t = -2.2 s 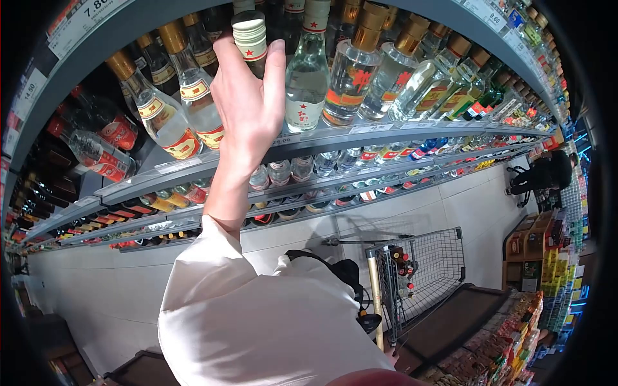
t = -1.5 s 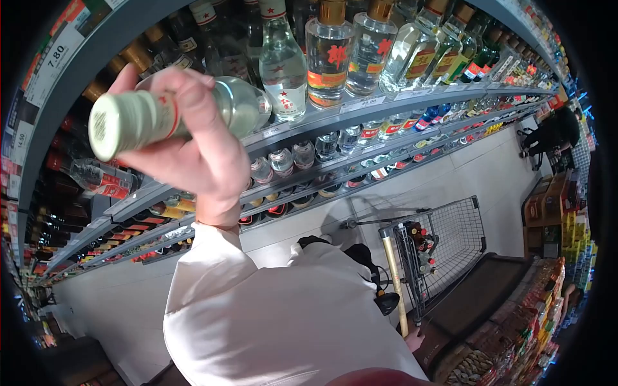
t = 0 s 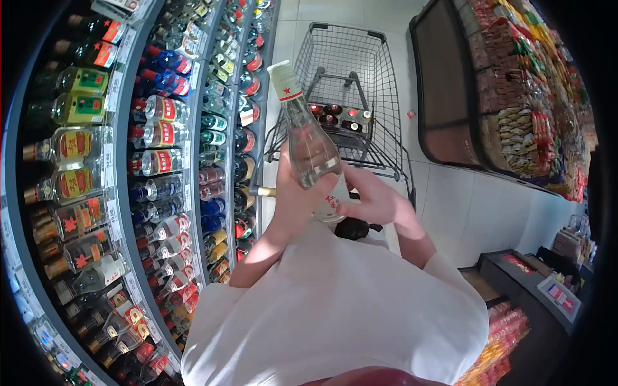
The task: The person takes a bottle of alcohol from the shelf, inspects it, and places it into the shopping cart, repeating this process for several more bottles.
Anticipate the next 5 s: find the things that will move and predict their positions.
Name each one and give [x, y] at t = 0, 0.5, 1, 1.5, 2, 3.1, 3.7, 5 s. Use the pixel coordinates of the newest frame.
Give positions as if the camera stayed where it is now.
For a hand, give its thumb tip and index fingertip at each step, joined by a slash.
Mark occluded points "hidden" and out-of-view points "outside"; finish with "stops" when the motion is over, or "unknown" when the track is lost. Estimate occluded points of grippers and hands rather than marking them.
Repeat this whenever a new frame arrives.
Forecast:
clear bottle with red star label and pale cap: [313, 154] [356, 157] [341, 80] [328, 88] [321, 105] [314, 107] [319, 105] [319, 105]
left hand: [338, 180]/[307, 131] [374, 178]/[361, 132] [269, 163]/[253, 156] [268, 160]/[261, 161] [268, 161]/[264, 161] [269, 161]/[264, 162] [270, 158]/[265, 158] [277, 172]/[276, 171]
right hand: [337, 206]/[327, 164] [387, 136]/[395, 123] [350, 74]/[365, 68] [325, 79]/[330, 73] [316, 89]/[323, 84] [317, 94]/[320, 87] [333, 96]/[335, 87] [371, 186]/[377, 186]

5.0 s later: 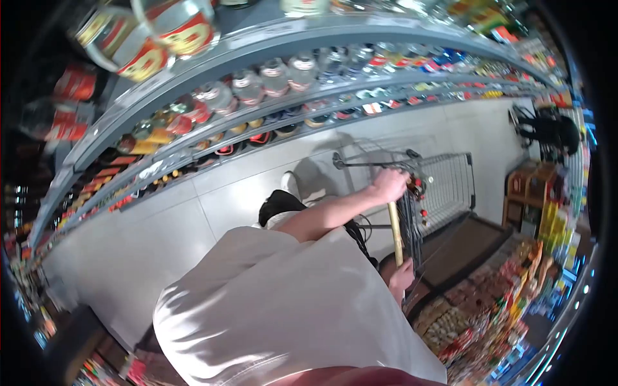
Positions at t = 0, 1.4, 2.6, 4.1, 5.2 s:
wire shopping cart with gold handle: [435, 198] [417, 247] [379, 279] [376, 304] [350, 285]
left hand: [402, 183]/[399, 180] [371, 220]/[364, 215] [329, 296]/[335, 286] [350, 350]/[353, 339] [364, 350]/[373, 334]
right hand: [410, 258]/[403, 260] [397, 281]/[395, 279] [383, 316]/[384, 317] [417, 322]/[429, 319] [424, 296]/[436, 288]

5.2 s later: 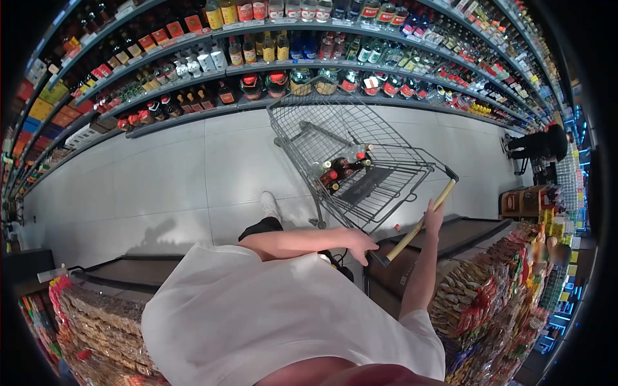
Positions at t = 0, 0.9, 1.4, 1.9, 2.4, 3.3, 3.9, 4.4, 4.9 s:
wire shopping cart with gold handle: [346, 162] [329, 142] [309, 136] [288, 131] [264, 123] [226, 119] [212, 119] [216, 102] [242, 88]
left hand: [363, 266]/[375, 247] [281, 169]/[285, 160] [266, 176]/[271, 166] [250, 171]/[248, 167] [232, 168]/[228, 165] [193, 167]/[188, 161] [181, 168]/[174, 163] [257, 94]/[250, 76] [302, 86]/[291, 71]
right hand: [430, 199]/[442, 199] [404, 217]/[428, 211] [409, 189]/[426, 178] [394, 156]/[408, 149] [370, 130]/[383, 124] [318, 112]/[327, 108] [292, 109]/[301, 107] [280, 107]/[288, 110] [375, 186]/[378, 188]

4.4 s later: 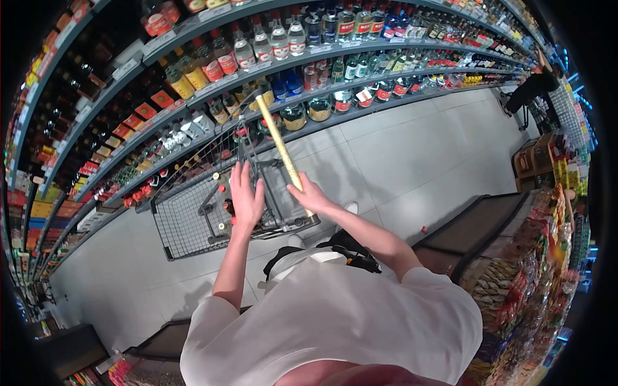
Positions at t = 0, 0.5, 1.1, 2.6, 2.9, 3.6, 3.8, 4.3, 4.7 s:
clear bottle with gold cap and orange label: hidden outside outside outside outside outside outside outside [330, 4]
left hand: [260, 182]/[246, 164] [303, 150]/[286, 136] [298, 149]/[289, 139] [281, 111]/[266, 100] [281, 110]/[267, 98] [281, 109]/[269, 100] [281, 108]/[270, 99] [280, 109]/[269, 101] [331, 24]/[297, 14]
right hand: [289, 186]/[296, 182] [397, 215]/[400, 213] [392, 194]/[392, 195] outside outside outside outside outside outside

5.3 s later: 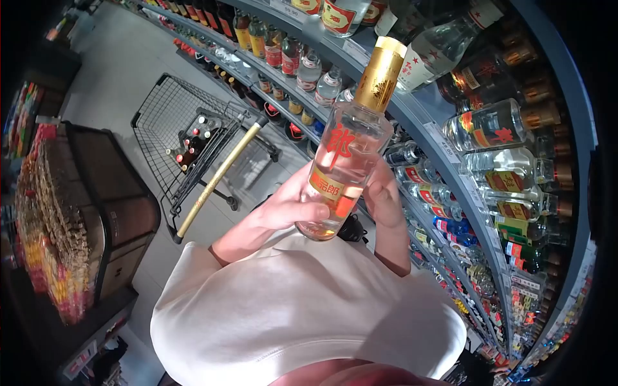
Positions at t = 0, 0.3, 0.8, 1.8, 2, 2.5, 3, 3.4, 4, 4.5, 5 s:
clear bottle with gold cap and orange label: [348, 154] [334, 159] [358, 160] [198, 165] [196, 156] [174, 124] [185, 142] [188, 147] stops
left hand: [325, 213]/[350, 159] [337, 210]/[328, 159] [350, 203]/[328, 192] [151, 185]/[143, 173] [152, 174]/[142, 169] [154, 129]/[153, 129] [177, 136]/[178, 135] [180, 139]/[181, 138] [180, 135]/[181, 136] [177, 135]/[178, 137] [174, 137]/[174, 137]
right hand: [378, 186]/[350, 142] [359, 197]/[325, 158] [355, 185]/[338, 149] [194, 169]/[176, 143] [186, 163]/[168, 138] [230, 124]/[233, 106] [234, 119]/[238, 112] stops

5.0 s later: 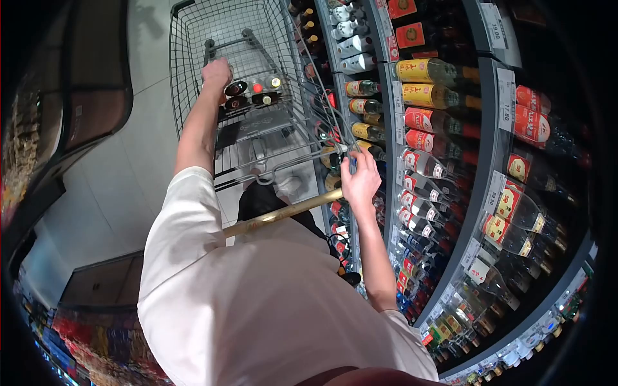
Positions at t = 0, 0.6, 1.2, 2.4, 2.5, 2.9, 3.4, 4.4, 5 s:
wire shopping cart with gold handle: [241, 87] [242, 91] [246, 106] [260, 149] stops
left hand: [224, 68]/[222, 66] [234, 68]/[225, 54] [204, 155]/[197, 153] [199, 194]/[192, 189] stops
right hand: [348, 159]/[353, 154] [347, 161]/[353, 155] [345, 164]/[352, 157] [341, 194]/[349, 185] stops

